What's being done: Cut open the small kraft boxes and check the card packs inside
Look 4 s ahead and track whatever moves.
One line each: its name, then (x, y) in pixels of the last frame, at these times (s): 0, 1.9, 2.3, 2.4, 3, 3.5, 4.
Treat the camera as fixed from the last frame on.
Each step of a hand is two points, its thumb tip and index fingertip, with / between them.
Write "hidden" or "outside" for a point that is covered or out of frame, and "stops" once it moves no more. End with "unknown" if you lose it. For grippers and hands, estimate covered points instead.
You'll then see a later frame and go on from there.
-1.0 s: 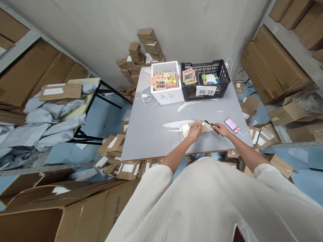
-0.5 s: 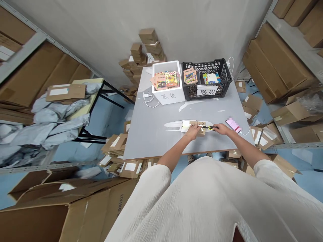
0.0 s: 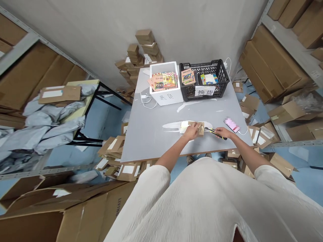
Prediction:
small kraft box: (193, 128) (199, 133) (200, 131) (201, 132) (202, 129) stops
black and yellow utility knife: (214, 132) (213, 121) (215, 123) (216, 123) (210, 122) (201, 127) (201, 128)
left hand: (196, 131)/(200, 124) (192, 127)/(186, 121) (196, 139)/(189, 125) (195, 133)/(187, 123) (193, 134)/(196, 132) stops
right hand: (212, 132)/(215, 134) (211, 123)/(211, 122) unknown

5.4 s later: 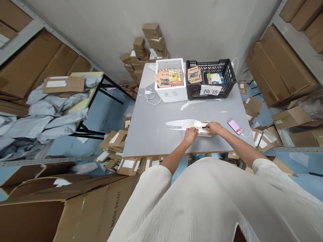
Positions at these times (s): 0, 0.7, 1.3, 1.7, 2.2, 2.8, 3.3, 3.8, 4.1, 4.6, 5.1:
black and yellow utility knife: (205, 127) (213, 127) (227, 128) (223, 129) (223, 131) (224, 131) (223, 132) (223, 128) (224, 125) (214, 122) (211, 128)
left hand: (197, 133)/(199, 132) (197, 133)/(198, 132) (202, 133)/(203, 128) (206, 135)/(207, 129) (205, 134)/(206, 129) (205, 127)/(207, 122) (206, 127)/(208, 121) (205, 128)/(208, 121) (205, 129)/(208, 122) (205, 134)/(205, 129) (201, 131)/(201, 126)
right hand: (205, 128)/(206, 130) (213, 128)/(214, 129) (227, 130)/(228, 132) (223, 131)/(224, 132) (222, 130)/(225, 135) (224, 132)/(222, 133) (223, 134)/(221, 131) (225, 131)/(223, 127) (226, 128)/(225, 124) (215, 125)/(214, 123) (210, 129)/(211, 129)

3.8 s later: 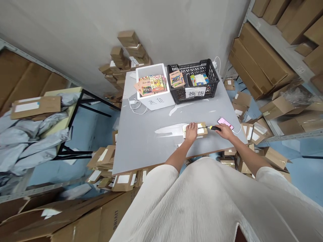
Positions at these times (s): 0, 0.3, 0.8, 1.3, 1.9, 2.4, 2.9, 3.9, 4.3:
small kraft box: (196, 130) (196, 131) (195, 132) (194, 131) (187, 130) stops
black and yellow utility knife: (215, 128) (214, 125) (204, 124) (202, 130) (208, 127) (208, 129) (206, 130) (205, 132) (209, 130)
left hand: (197, 131)/(198, 123) (196, 131)/(198, 124) (197, 137)/(196, 132) (193, 134)/(192, 129) (191, 138)/(195, 126) (192, 136)/(195, 130) (192, 137)/(195, 130) (193, 137)/(196, 130) (191, 130)/(193, 123)
right hand: (216, 131)/(214, 126) (217, 128)/(215, 124) (205, 126)/(204, 124) (201, 131)/(202, 130) (209, 128)/(210, 131) (209, 129)/(208, 129) (207, 131)/(209, 133) (206, 134)/(208, 136) (209, 130)/(210, 131)

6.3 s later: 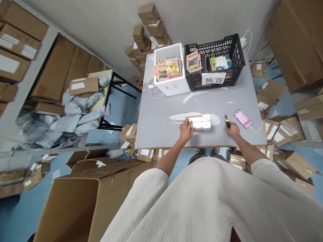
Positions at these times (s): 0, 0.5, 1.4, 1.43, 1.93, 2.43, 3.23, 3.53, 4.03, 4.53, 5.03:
pink card pack: hidden hidden (201, 124) (201, 124) (201, 124) (201, 124) hidden hidden hidden (218, 101) (220, 118)
white translucent wrapping sleeve: hidden hidden (201, 123) (201, 123) (201, 123) (201, 123) hidden hidden hidden (217, 101) (220, 118)
left hand: (192, 127)/(193, 121) (191, 124)/(187, 115) (192, 129)/(195, 127) (192, 131)/(195, 127) (193, 131)/(197, 123) (193, 130)/(195, 116) (194, 132)/(195, 116) (193, 132)/(195, 116) (192, 132)/(194, 116) (191, 131)/(193, 115) (189, 131)/(191, 116)
right hand: (227, 127)/(230, 125) (211, 121)/(211, 116) (209, 116)/(208, 113) (209, 117)/(208, 113) (209, 117)/(208, 113) (208, 120)/(207, 116) (200, 127)/(197, 128) (200, 128)/(196, 129) (199, 125)/(198, 127) (225, 103)/(227, 103) (225, 120)/(225, 120)

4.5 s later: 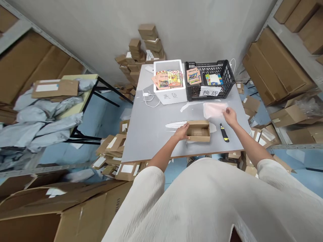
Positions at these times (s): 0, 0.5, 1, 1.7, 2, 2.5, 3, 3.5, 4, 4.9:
small kraft box: (198, 132) (197, 132) (197, 131) (197, 130) (193, 122) (174, 119) (169, 122) stops
pink card pack: (216, 110) (215, 127) (215, 128) (219, 129) (219, 129) (219, 129) (219, 129) (214, 127) (212, 128) (206, 126)
white translucent wrapping sleeve: (215, 110) (215, 126) (215, 128) (219, 129) (219, 129) (219, 129) (219, 129) (213, 127) stops
left hand: (189, 139)/(191, 124) (188, 139)/(189, 124) (189, 139)/(190, 124) (193, 136)/(195, 139) (189, 131)/(191, 131) (169, 128)/(173, 127) (169, 128)/(173, 128) (197, 130)/(201, 129) (204, 135)/(206, 133) (207, 132)/(207, 128)
right hand: (222, 112)/(223, 112) (220, 128)/(220, 128) (220, 128)/(220, 127) (209, 137)/(209, 138) (206, 130)/(205, 131) (186, 125)/(185, 125) (190, 124)/(188, 121) (217, 131)/(218, 127) (216, 130)/(215, 130) unknown

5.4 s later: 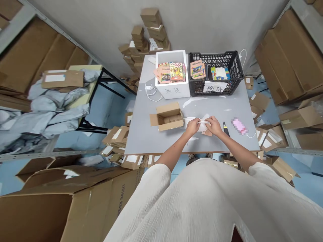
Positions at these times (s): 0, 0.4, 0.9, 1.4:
white translucent wrapping sleeve: (203, 124) (176, 108) (171, 118) (167, 120)
left hand: (199, 123)/(201, 123) (176, 116)/(178, 115) (172, 122)/(174, 122) (182, 118)/(186, 115)
right hand: (206, 123)/(206, 121) (184, 116)/(181, 117) (178, 119)/(177, 121) (194, 117)/(192, 115)

